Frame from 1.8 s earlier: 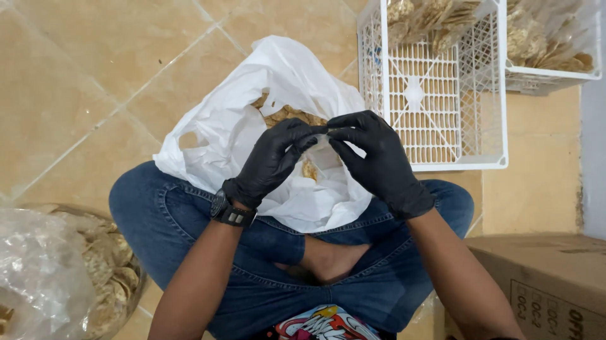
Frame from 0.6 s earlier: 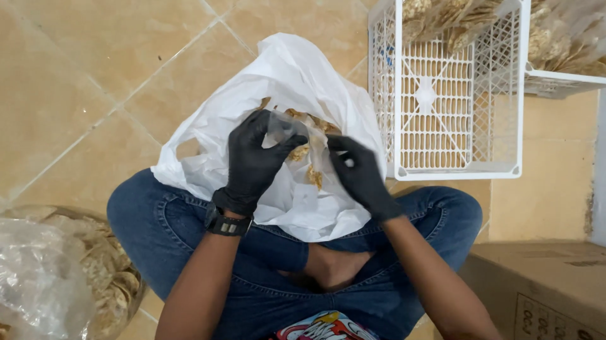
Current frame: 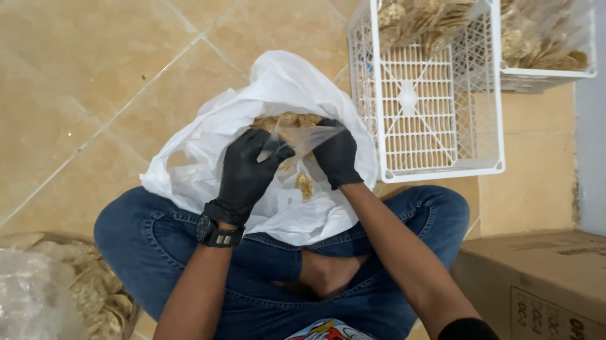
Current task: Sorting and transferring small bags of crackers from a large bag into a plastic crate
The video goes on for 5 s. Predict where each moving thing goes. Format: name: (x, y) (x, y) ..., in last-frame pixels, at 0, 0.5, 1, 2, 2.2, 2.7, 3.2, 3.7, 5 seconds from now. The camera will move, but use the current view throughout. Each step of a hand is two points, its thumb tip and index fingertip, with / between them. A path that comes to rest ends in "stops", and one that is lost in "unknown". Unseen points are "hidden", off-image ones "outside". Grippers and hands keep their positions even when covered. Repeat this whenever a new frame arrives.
small clear plastic bag: (299, 144) (310, 153) (312, 155) (314, 153) (309, 153) (294, 150) (296, 145) (308, 173) (307, 168)
round golden cracker: hidden (391, 147) (362, 159) (320, 150) (311, 155) (288, 147) (288, 147) hidden hidden
left hand: (293, 148)/(279, 148) (307, 158)/(289, 159) (309, 162)/(294, 160) (302, 150)/(310, 153) (317, 171)/(308, 148) (318, 180)/(317, 148) (305, 155)/(297, 136) (309, 164)/(305, 146) (295, 169)/(311, 154)
right hand: (311, 130)/(319, 126) (404, 147)/(417, 142) (374, 154)/(385, 153) (327, 163)/(328, 156) (331, 156)/(328, 156) (331, 158)/(303, 155) (358, 141)/(354, 124) (311, 133)/(320, 132) (328, 184)/(325, 180)

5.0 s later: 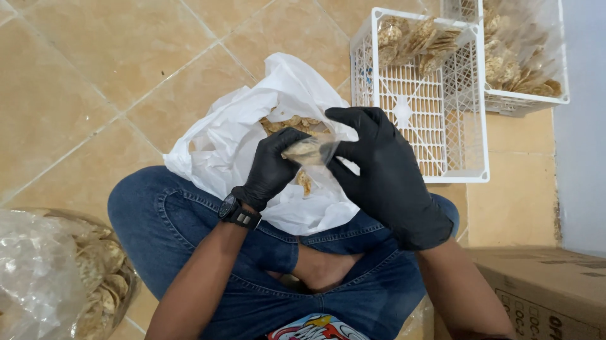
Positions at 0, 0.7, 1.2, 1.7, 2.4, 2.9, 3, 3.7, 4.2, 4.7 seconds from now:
small clear plastic bag: (311, 149) (305, 138) (316, 150) (307, 140) (312, 158) (302, 134) (304, 135) (316, 144) (316, 138) (309, 131)
round golden cracker: hidden hidden (344, 135) (305, 139) hidden hidden hidden hidden hidden hidden
round golden cracker: hidden hidden hidden hidden hidden (392, 122) (410, 110) (315, 146) hidden hidden
left hand: (298, 156)/(314, 142) (294, 146)/(290, 124) (310, 147)/(307, 130) (291, 147)/(292, 129) (309, 149)/(304, 129) (308, 145)/(303, 129) (307, 145)/(303, 125) (303, 151)/(308, 137) (321, 162)/(314, 136) (309, 143)/(299, 123)
right hand: (330, 156)/(327, 152) (331, 147)/(332, 141) (349, 147)/(354, 134) (354, 152)/(354, 140) (329, 171)/(333, 155) (384, 143)/(404, 109) (404, 134)/(427, 92) (344, 149)/(325, 138) (331, 138)/(315, 137) (354, 132)/(355, 116)

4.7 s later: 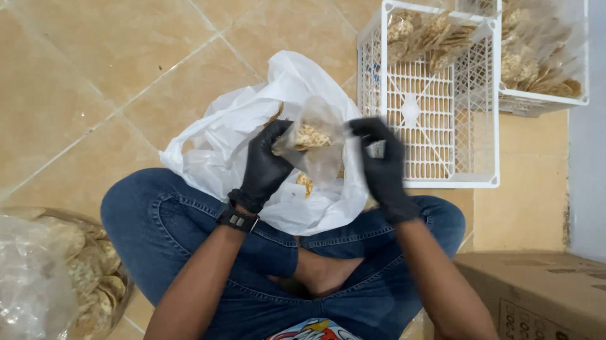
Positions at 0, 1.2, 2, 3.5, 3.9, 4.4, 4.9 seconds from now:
small clear plastic bag: (311, 135) (320, 159) (286, 141) (311, 145) (313, 148) (311, 147) (302, 132)
round golden cracker: hidden (362, 195) (287, 133) hidden hidden hidden hidden
round golden cracker: hidden hidden hidden (306, 167) (310, 150) hidden hidden
left hand: (311, 148)/(300, 126) (297, 155)/(305, 142) (307, 152)/(300, 132) (301, 153)/(301, 136) (308, 155)/(305, 138) (309, 158)/(307, 140) (297, 145)/(287, 119)
right hand: (359, 138)/(360, 121) (392, 196)/(394, 203) (390, 118)/(380, 107) (331, 163)/(331, 161) (335, 140)/(337, 142) (329, 148)/(325, 136) (328, 144)/(328, 128)

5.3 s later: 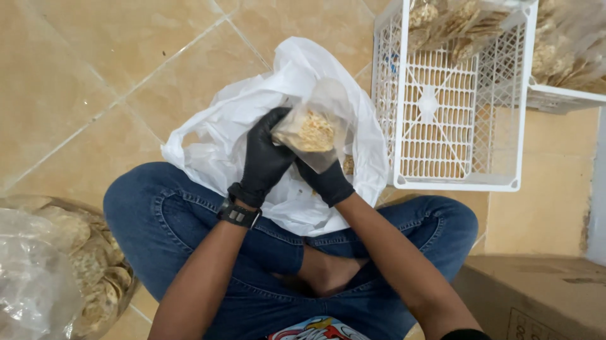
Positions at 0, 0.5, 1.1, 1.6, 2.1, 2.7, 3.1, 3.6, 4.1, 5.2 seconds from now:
small clear plastic bag: (314, 127) (321, 137) (324, 148) (330, 150) (302, 117) (302, 115) (313, 137) (306, 157) (333, 163) (392, 171)
round golden cracker: hidden (395, 139) (320, 165) hidden hidden hidden hidden hidden hidden hidden
round golden cracker: hidden hidden hidden hidden hidden hidden (347, 153) (302, 159) hidden hidden
left hand: (312, 141)/(297, 114) (315, 146)/(308, 123) (324, 160)/(319, 145) (321, 156)/(317, 136) (300, 132)/(287, 107) (297, 128)/(285, 106) (307, 140)/(302, 118) (314, 145)/(309, 127) (325, 162)/(325, 140) (364, 188)/(355, 148)
right hand: (306, 148)/(315, 130) (399, 135)/(414, 136) (340, 138)/(349, 148) (380, 187)/(370, 168) (316, 140)/(324, 130) (326, 126)/(330, 113) (376, 146)/(377, 142) (327, 160)/(325, 149) (317, 187)/(335, 128) (420, 147)/(404, 143)

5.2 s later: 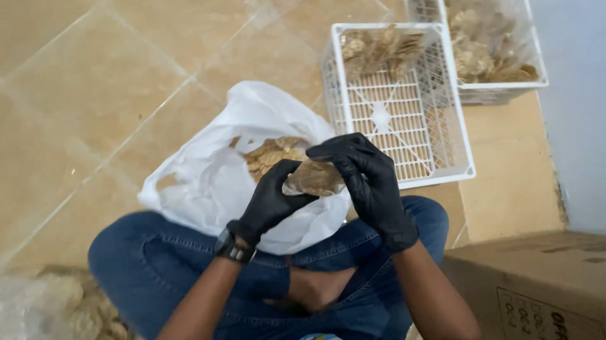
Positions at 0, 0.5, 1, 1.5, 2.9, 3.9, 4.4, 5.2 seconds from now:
large white plastic bag: (251, 170) (251, 170) (251, 170) (251, 170) (259, 159) (253, 157) (256, 155) (257, 161)
small clear plastic bag: (317, 177) (407, 94) (374, 63) (358, 69) (354, 86) stops
left hand: (319, 199)/(306, 167) (402, 119)/(394, 95) (364, 47)/(366, 48) (354, 39)/(349, 40) (283, 217)/(282, 206) (289, 219)/(283, 202) (288, 211)/(282, 195) (288, 210)/(281, 200)
right hand: (327, 153)/(317, 152) (430, 62)/(415, 68) (386, 43)/(376, 45) (359, 91)/(368, 79) (345, 232)/(346, 226) (322, 201)/(325, 199) (338, 204)/(342, 203) (345, 208)/(344, 203)

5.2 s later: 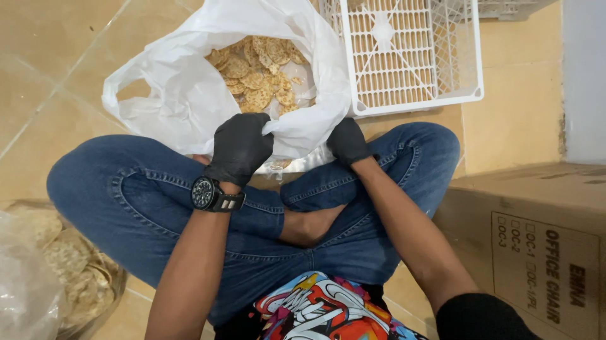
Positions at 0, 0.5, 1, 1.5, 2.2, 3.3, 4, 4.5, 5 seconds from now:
large white plastic bag: (241, 77) (255, 91) (242, 85) stops
small clear plastic bag: hidden (394, 141) (307, 123) (309, 143) (296, 129) (274, 106) (288, 138) (293, 133) (290, 126)
round golden cracker: hidden hidden hidden hidden hidden hidden (273, 110) (286, 99) (288, 103)
left hand: (279, 130)/(271, 121) (302, 191)/(296, 166) (315, 129)/(305, 87) (303, 135)/(305, 133) (311, 132)/(313, 136) (274, 105)/(261, 111) (291, 122)/(278, 113) (292, 120)/(286, 116) (289, 117)/(287, 116)
right hand: (341, 137)/(341, 131) (434, 129)/(431, 114) (350, 138)/(357, 130) (314, 124)/(314, 120) (308, 114)/(322, 114) (291, 56)/(295, 51) (285, 92)/(274, 78) (294, 78)/(295, 73) (289, 90)/(294, 88)

